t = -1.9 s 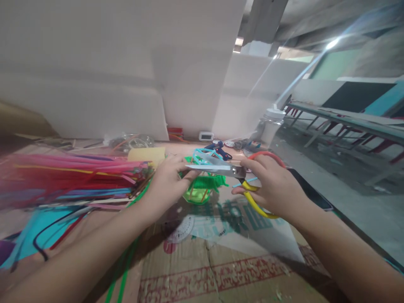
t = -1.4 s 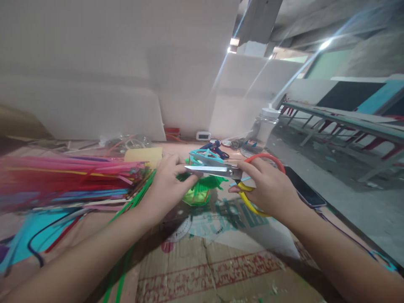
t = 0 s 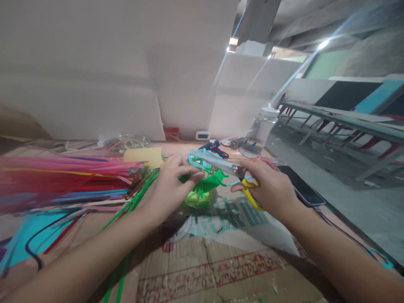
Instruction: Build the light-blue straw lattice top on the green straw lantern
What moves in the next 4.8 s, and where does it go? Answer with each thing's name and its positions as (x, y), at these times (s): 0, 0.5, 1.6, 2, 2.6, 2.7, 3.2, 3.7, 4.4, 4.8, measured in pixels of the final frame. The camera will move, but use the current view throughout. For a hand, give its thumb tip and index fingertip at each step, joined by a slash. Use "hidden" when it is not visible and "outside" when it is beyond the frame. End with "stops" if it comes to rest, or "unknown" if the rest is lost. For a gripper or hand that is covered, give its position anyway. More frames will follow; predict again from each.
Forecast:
left hand: (203, 173)/(202, 176) (189, 169)/(188, 175) (192, 164)/(180, 178) (192, 164)/(182, 178) (192, 163)/(180, 179) (192, 163)/(179, 179) (191, 163)/(180, 179) (191, 163)/(180, 178) (188, 160)/(182, 173) (188, 175)/(186, 160)

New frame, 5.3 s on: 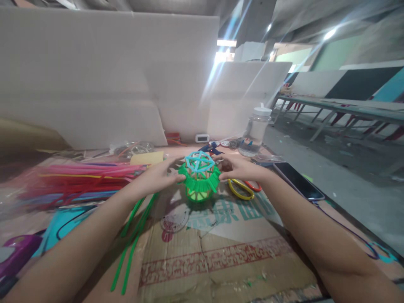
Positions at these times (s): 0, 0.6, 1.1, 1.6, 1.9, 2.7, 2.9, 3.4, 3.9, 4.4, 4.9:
left hand: (186, 176)/(187, 159) (157, 163)/(156, 167) (167, 171)/(166, 173) (187, 176)/(189, 163) (182, 168)/(180, 155) (194, 166)/(193, 174) (191, 166)/(191, 174) (187, 152)/(189, 157) (187, 153)/(188, 160) (190, 156)/(183, 170) (191, 158)/(186, 171)
right hand: (217, 178)/(210, 162) (229, 147)/(235, 154) (229, 177)/(228, 177) (221, 176)/(220, 175) (233, 146)/(232, 149) (219, 148)/(212, 148) (214, 148)/(210, 152) (200, 153)/(198, 156) (200, 156)/(197, 160) stops

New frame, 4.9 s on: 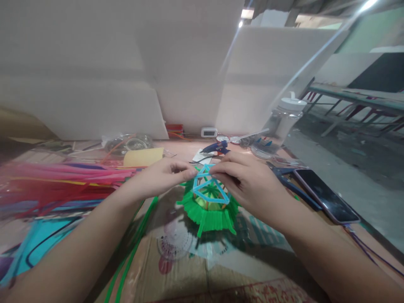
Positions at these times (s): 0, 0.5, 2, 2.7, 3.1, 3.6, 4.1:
short light-blue straw piece: hidden hidden hidden hidden (225, 184) (252, 178) (236, 179)
left hand: (199, 171)/(191, 185) (201, 173)/(192, 184) (201, 174)/(192, 185) (202, 174)/(192, 186) (203, 174)/(193, 186) (180, 153)/(181, 150) (229, 183)/(233, 175)
right hand: (214, 174)/(210, 176) (224, 176)/(219, 179) (239, 184)/(239, 192) (233, 186)/(237, 193) (236, 185)/(236, 190) (240, 177)/(239, 180) (241, 182)/(235, 185)

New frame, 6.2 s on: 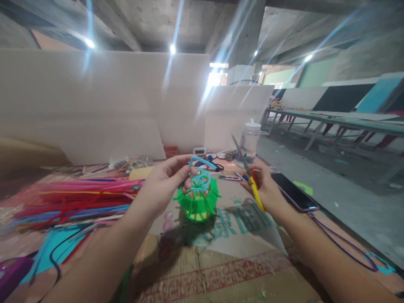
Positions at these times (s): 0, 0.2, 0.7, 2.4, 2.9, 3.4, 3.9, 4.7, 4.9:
scissors with red and yellow handles: (237, 186) (245, 186) (238, 196) (238, 201) (233, 189) (236, 193) (233, 195) stops
short light-blue straw piece: (202, 161) (201, 160) (225, 182) (224, 181) (204, 172) (179, 155) (172, 149) (159, 178) (163, 183)
left hand: (197, 165)/(193, 161) (201, 167)/(192, 160) (221, 186)/(221, 175) (218, 185)/(216, 170) (204, 176)/(210, 168) (170, 160)/(172, 163) (172, 160)/(172, 160) (175, 179)/(175, 183) (178, 186)/(180, 188)

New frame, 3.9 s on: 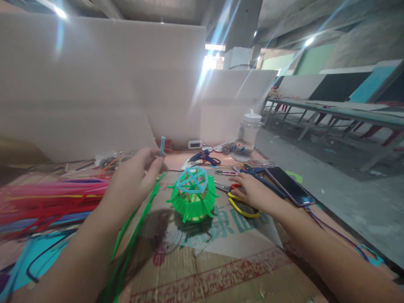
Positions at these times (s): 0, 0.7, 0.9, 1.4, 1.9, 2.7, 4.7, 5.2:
dark blue hot glue gun: (200, 156) (200, 156) (202, 157) (211, 141) (216, 147) (204, 158) hidden (201, 160)
short light-blue straw piece: (162, 146) (150, 178) (155, 182) (162, 188) (152, 180) (157, 190) (159, 195) (158, 193)
left hand: (163, 159)/(163, 158) (168, 179)/(169, 181) (171, 186)/(174, 187) (180, 194)/(186, 192) (172, 180)/(176, 179) (179, 184)/(183, 185) stops
right hand: (231, 190)/(227, 181) (202, 162)/(204, 160) (203, 162)/(205, 160) (209, 150)/(205, 148) (218, 157)/(218, 160) (207, 174)/(206, 169) unknown

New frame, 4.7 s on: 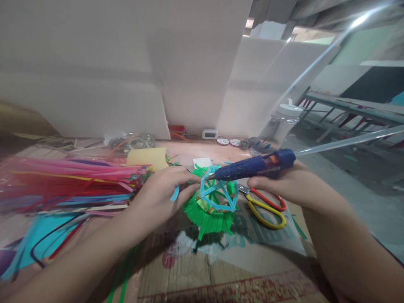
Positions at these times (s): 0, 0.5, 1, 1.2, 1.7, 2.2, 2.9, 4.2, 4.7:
green straw lantern with light-blue lattice top: (213, 199) (213, 199) (203, 192) (203, 192) (203, 192) (203, 193) (203, 193) (197, 185) (198, 185)
dark blue hot glue gun: hidden (255, 167) (261, 167) (263, 167) (261, 167) (258, 168) (259, 168) (265, 167) (261, 167)
short light-blue straw piece: (175, 194) (174, 192) (164, 186) (164, 186) (164, 187) (164, 187) (164, 185) (159, 174) (159, 174)
left hand: (198, 185)/(203, 187) (196, 184)/(202, 187) (190, 178)/(193, 179) (190, 178)/(192, 180) (189, 178)/(192, 180) (189, 179)/(193, 180) (190, 178)/(192, 180) (184, 171)/(185, 171) (185, 171)/(185, 172)

